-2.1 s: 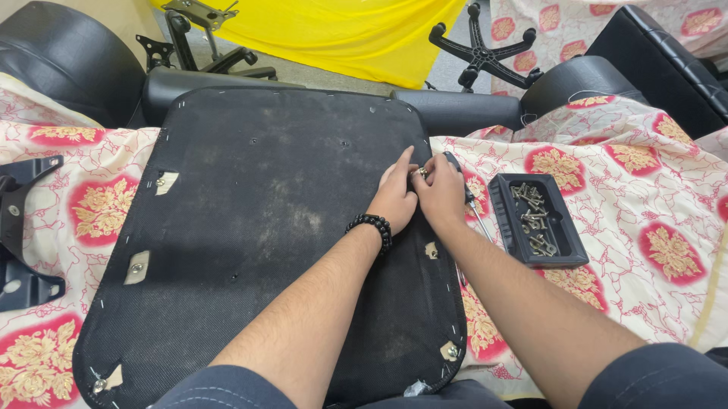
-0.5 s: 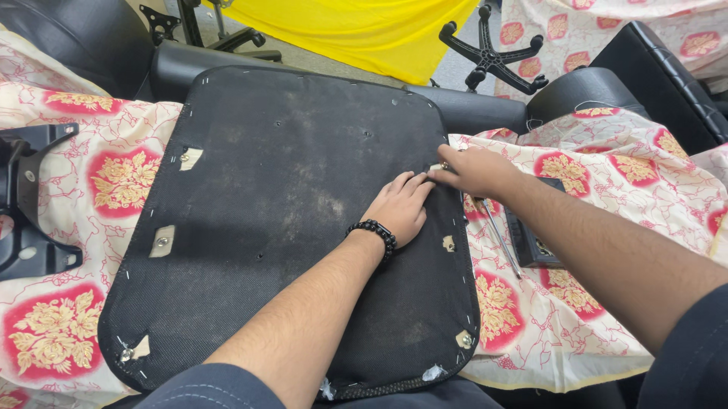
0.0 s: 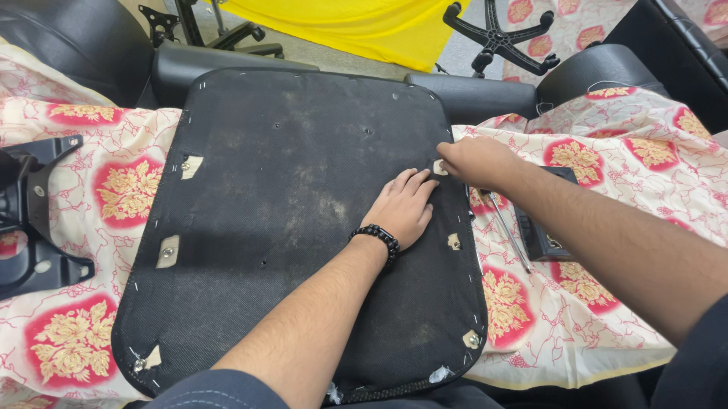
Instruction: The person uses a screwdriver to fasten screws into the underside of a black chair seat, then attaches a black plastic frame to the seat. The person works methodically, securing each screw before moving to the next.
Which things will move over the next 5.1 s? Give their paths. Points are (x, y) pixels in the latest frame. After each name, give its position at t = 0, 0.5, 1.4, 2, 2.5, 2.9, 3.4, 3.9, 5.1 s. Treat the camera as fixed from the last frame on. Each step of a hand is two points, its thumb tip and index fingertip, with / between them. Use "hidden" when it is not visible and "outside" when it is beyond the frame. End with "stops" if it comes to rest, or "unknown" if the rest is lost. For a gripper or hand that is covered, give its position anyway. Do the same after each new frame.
large black-handled screwdriver: (491, 201) (491, 201) (491, 201) (534, 216) (568, 281) (590, 306) (586, 324) (587, 350) (592, 351)
left hand: (431, 206)/(432, 179) (437, 210)/(433, 182) (436, 225)/(437, 200) (449, 339)/(451, 320) (458, 346)/(457, 336) (466, 353)/(462, 339) (477, 349)/(471, 335) (478, 351)/(461, 340) (473, 359)/(468, 345)
right hand: (443, 167)/(453, 160) (444, 170)/(447, 164) (513, 217)/(515, 211) (516, 237)/(517, 236) (528, 282)/(527, 284) (538, 302)/(535, 299) (528, 331)/(516, 319) (565, 342)/(545, 301) (612, 310)/(544, 304)

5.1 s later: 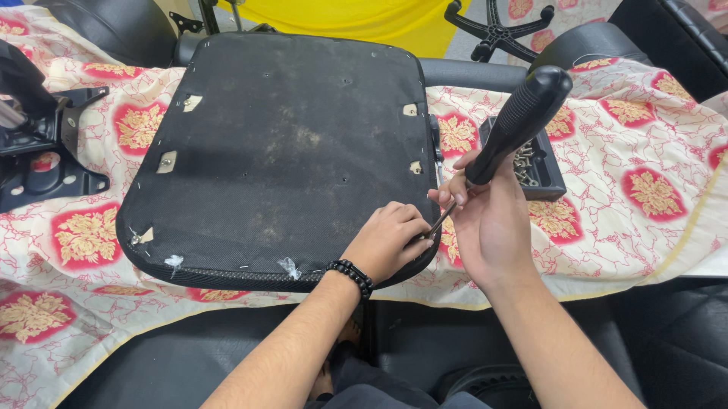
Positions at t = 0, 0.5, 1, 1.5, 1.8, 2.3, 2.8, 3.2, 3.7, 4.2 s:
large black-handled screwdriver: (483, 167) (473, 159) (470, 159) (466, 165) (477, 166) (503, 128) (468, 163) (461, 161) stops
left hand: (430, 245)/(426, 235) (431, 247)/(426, 236) (431, 246)/(422, 233) (428, 245)/(436, 209) (431, 246)/(444, 209) (428, 240)/(446, 204) (419, 228)/(427, 206) (403, 216)/(408, 201) (396, 223)/(404, 196) (393, 223)/(398, 201)
right hand: (512, 151)/(466, 163) (496, 151)/(460, 146) (492, 149)/(471, 154) (501, 149)/(470, 159) (528, 135)/(464, 160) (498, 116)/(498, 112) (475, 167)/(472, 160) (413, 245)/(441, 249) (419, 242)/(423, 231) (424, 241)/(433, 222)

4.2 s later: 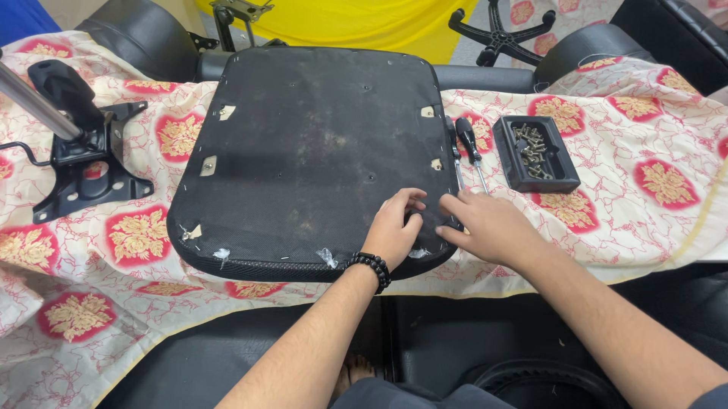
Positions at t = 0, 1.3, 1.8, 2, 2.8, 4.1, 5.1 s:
left hand: (417, 216)/(421, 196) (429, 220)/(440, 200) (431, 217)/(443, 200) (432, 218)/(443, 202) (431, 215)/(441, 200) (429, 214)/(439, 201) (426, 217)/(441, 206)
right hand: (447, 233)/(455, 215) (454, 239)/(438, 222) (455, 238)/(461, 219) (459, 241)/(449, 228) (451, 243)/(438, 217) (455, 240)/(448, 228) (454, 237)/(452, 226)

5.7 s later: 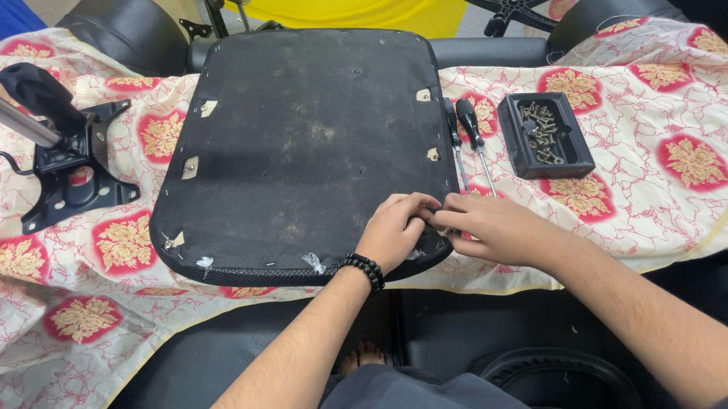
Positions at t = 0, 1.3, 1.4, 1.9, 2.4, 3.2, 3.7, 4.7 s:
left hand: (418, 217)/(435, 205) (428, 224)/(440, 208) (443, 235)/(443, 207) (452, 232)/(442, 219) (448, 232)/(450, 170) (446, 232)/(450, 172) (453, 243)/(448, 172) (456, 239)/(461, 175)
right hand: (455, 242)/(446, 229) (463, 241)/(448, 232) (458, 246)/(456, 239) (448, 232)/(457, 223) (451, 230)/(456, 215) (448, 228)/(463, 218) (456, 243)/(453, 229) (461, 239)/(456, 229)

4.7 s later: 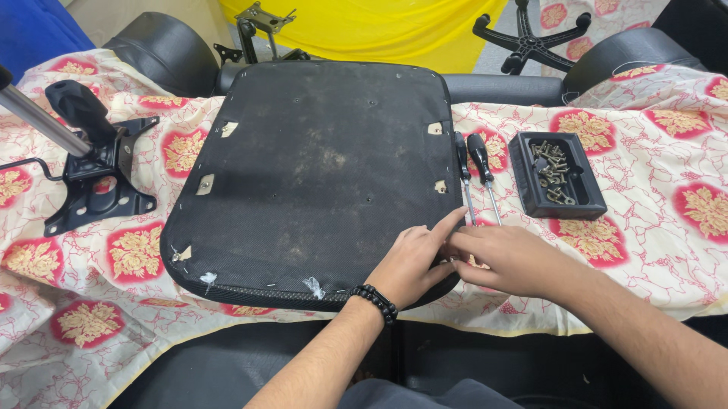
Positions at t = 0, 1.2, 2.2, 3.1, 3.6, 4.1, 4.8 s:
large black-handled screwdriver: (488, 180) (488, 180) (450, 184) outside outside outside outside
small metal screw: (176, 257) (176, 257) hidden (82, 283) (95, 274) (118, 270) (145, 267)
left hand: (454, 266)/(462, 204) (444, 232)/(451, 200) (183, 220)/(175, 208) (180, 266)/(183, 252) (178, 262)/(185, 241) (185, 256)/(178, 252) (184, 268)/(179, 256)
right hand: (458, 267)/(454, 256) (540, 178)/(541, 177) (484, 195)/(486, 202) (199, 212)/(205, 206) (179, 223)/(185, 216) (119, 195)/(144, 190) (151, 172)/(147, 177)

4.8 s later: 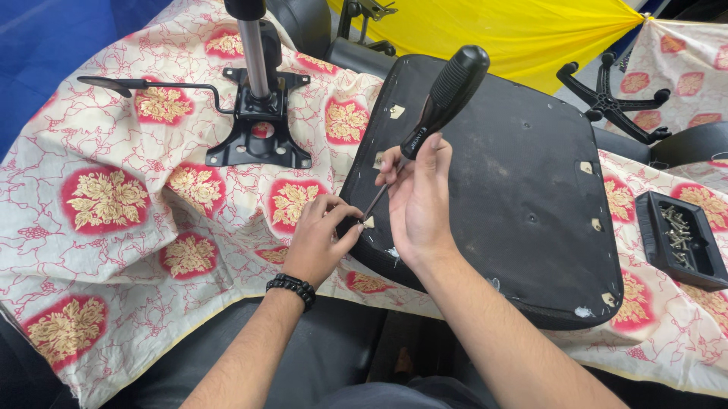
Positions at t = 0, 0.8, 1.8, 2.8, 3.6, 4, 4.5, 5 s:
large black-handled screwdriver: (412, 148) (406, 136) (629, 241) hidden hidden hidden hidden hidden
left hand: (359, 230)/(356, 217) (355, 227)/(357, 211) (349, 213)/(344, 202) (375, 232)/(324, 203) stops
right hand: (437, 138)/(409, 139) (453, 103)/(398, 133) (627, 236)/(623, 232) (350, 222)/(364, 215) (357, 214)/(368, 204) (353, 218)/(345, 198) (349, 219)/(369, 207) (366, 229)/(339, 203)

